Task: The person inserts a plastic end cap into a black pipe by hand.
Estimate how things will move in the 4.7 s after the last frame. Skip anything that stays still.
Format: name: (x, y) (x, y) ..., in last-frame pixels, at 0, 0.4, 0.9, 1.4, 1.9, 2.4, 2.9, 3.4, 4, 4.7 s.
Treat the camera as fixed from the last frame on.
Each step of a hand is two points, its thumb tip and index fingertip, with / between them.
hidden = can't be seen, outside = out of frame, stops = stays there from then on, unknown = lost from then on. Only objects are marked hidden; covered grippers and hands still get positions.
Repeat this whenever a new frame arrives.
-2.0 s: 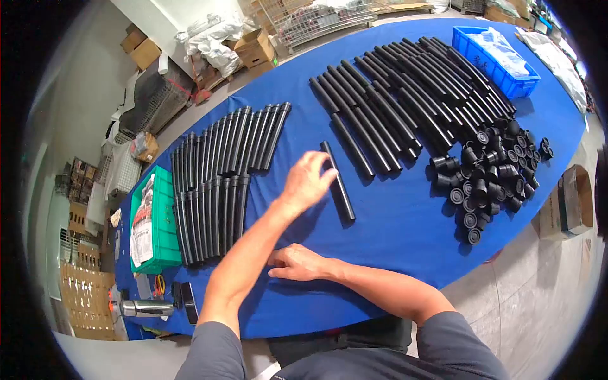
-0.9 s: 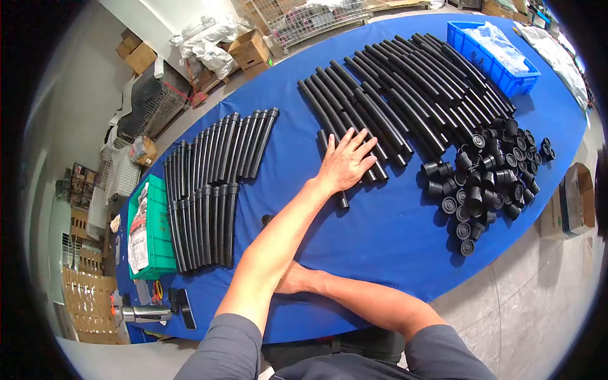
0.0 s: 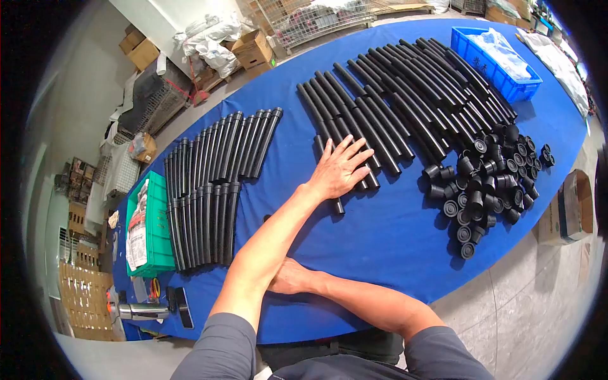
black plastic pipe: (330, 175) (329, 175) (329, 175) (328, 176) (331, 181) (326, 185) (332, 183) (314, 207) (303, 199) (303, 199)
bunch of five black pipes: (359, 152) (357, 153) (357, 152) (354, 154) (353, 156) (351, 160) (357, 161) (343, 191) (334, 201) (338, 191)
left hand: (367, 171)/(370, 152) (371, 171)/(370, 146) (377, 169)/(378, 147) (372, 172)/(373, 149) (374, 171)/(373, 140) (364, 176)/(366, 154) (382, 174)/(381, 159) (365, 216)/(371, 200) (324, 251)/(333, 207) (357, 270)/(375, 237)
right hand: (258, 281)/(252, 271) (258, 283)/(252, 271) (255, 280)/(250, 271) (257, 285)/(251, 270) (257, 283)/(250, 271) (262, 292)/(259, 277) (262, 287)/(257, 273) (264, 303)/(268, 294) (269, 315)/(273, 306) (270, 321)/(271, 309)

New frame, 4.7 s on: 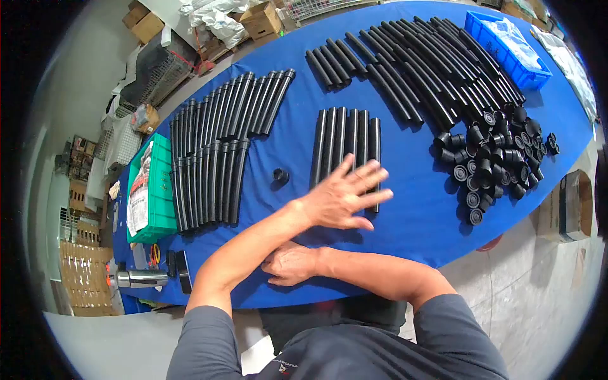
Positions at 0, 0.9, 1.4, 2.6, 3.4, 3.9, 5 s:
black plastic end cap: hidden (453, 140) (472, 126) (438, 184) (254, 237) (264, 228) (264, 228)
black plastic end cap: (280, 176) (280, 176) (280, 176) (280, 176) (280, 176) (278, 176) (453, 199)
left hand: (369, 227)/(388, 192) (423, 183)/(434, 159) (475, 140)/(485, 132) (437, 195)/(437, 175) (265, 232)/(257, 227) (285, 182)/(273, 162) (356, 158)/(356, 150)
right hand: (274, 281)/(276, 269) (270, 279)/(259, 264) (270, 275)/(255, 259) (272, 281)/(253, 268) (273, 274)/(281, 265) (273, 274)/(281, 264) (270, 274)/(259, 264)

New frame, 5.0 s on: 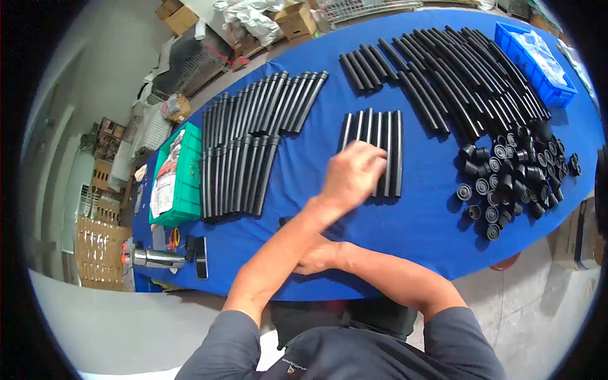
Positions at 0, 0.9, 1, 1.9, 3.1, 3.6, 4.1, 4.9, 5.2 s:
black plastic pipe: (343, 152) (230, 223) (235, 246) (268, 263) (266, 254) (274, 270) (267, 269) (267, 248) (264, 249)
left hand: (382, 162)/(382, 154) (232, 225)/(229, 213) (238, 248)/(234, 237) (270, 273)/(264, 262) (270, 264)/(258, 251) (280, 286)/(271, 274) (272, 280)/(271, 269) (262, 256)/(259, 243) (259, 251)/(276, 249)
right hand: (287, 268)/(277, 256) (301, 217)/(295, 206) (297, 221)/(286, 204) (280, 267)/(268, 256) (285, 264)/(276, 248) (283, 271)/(270, 269) (283, 266)/(274, 267) (278, 257)/(277, 246) (281, 254)/(275, 240)

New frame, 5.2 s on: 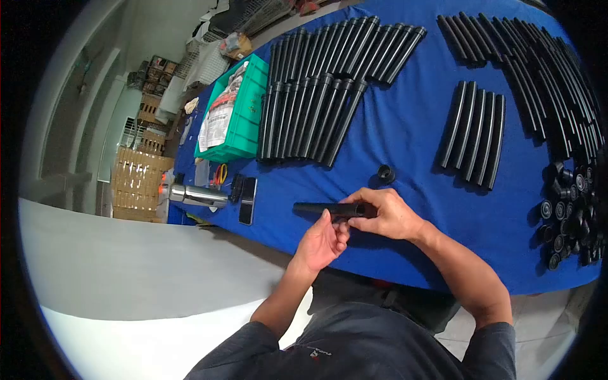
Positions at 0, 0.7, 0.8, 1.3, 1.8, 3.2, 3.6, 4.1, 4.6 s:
black plastic pipe: (333, 210) (319, 187) (318, 189) (317, 184) (318, 181) (322, 196) (319, 198) stops
black plastic end cap: (386, 174) (376, 182) (373, 183) (369, 185) (368, 185) (365, 199) (367, 201) (359, 202) (365, 201)
left hand: (325, 210)/(345, 212) (338, 186)/(338, 176) (337, 187)/(338, 178) (335, 184)/(337, 176) (338, 181)/(342, 178) (314, 197)/(316, 186) (313, 201)/(314, 191) stops
right hand: (355, 222)/(350, 203) (375, 193)/(370, 172) (374, 193)/(368, 171) (365, 195)/(363, 175) (366, 195)/(362, 176) (362, 210)/(364, 191) (355, 212)/(359, 196) (356, 211)/(357, 194) (355, 213)/(359, 199)

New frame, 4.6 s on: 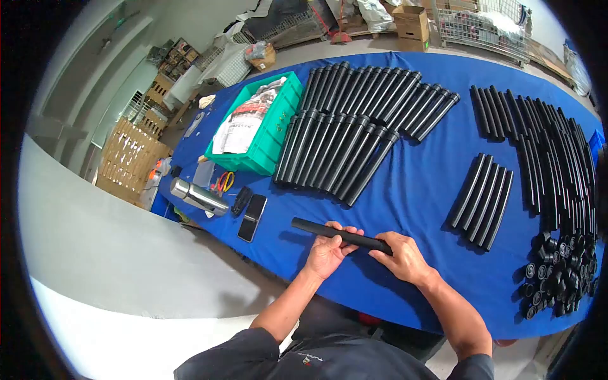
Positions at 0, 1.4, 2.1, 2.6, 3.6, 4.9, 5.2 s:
black plastic end cap: (384, 246) (371, 246) (382, 249) stops

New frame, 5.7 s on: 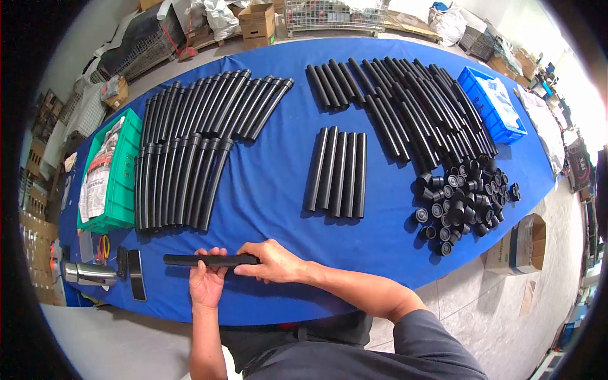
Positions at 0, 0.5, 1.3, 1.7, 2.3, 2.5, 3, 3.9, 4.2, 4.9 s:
right hand: (245, 273)/(239, 255) (242, 269)/(239, 254) (242, 272)/(243, 257) (242, 271)/(241, 255) (244, 274)/(240, 259) (239, 267)/(235, 250) (240, 266)/(239, 254) (243, 269)/(242, 258) (243, 271)/(242, 259) (237, 263)/(239, 248)

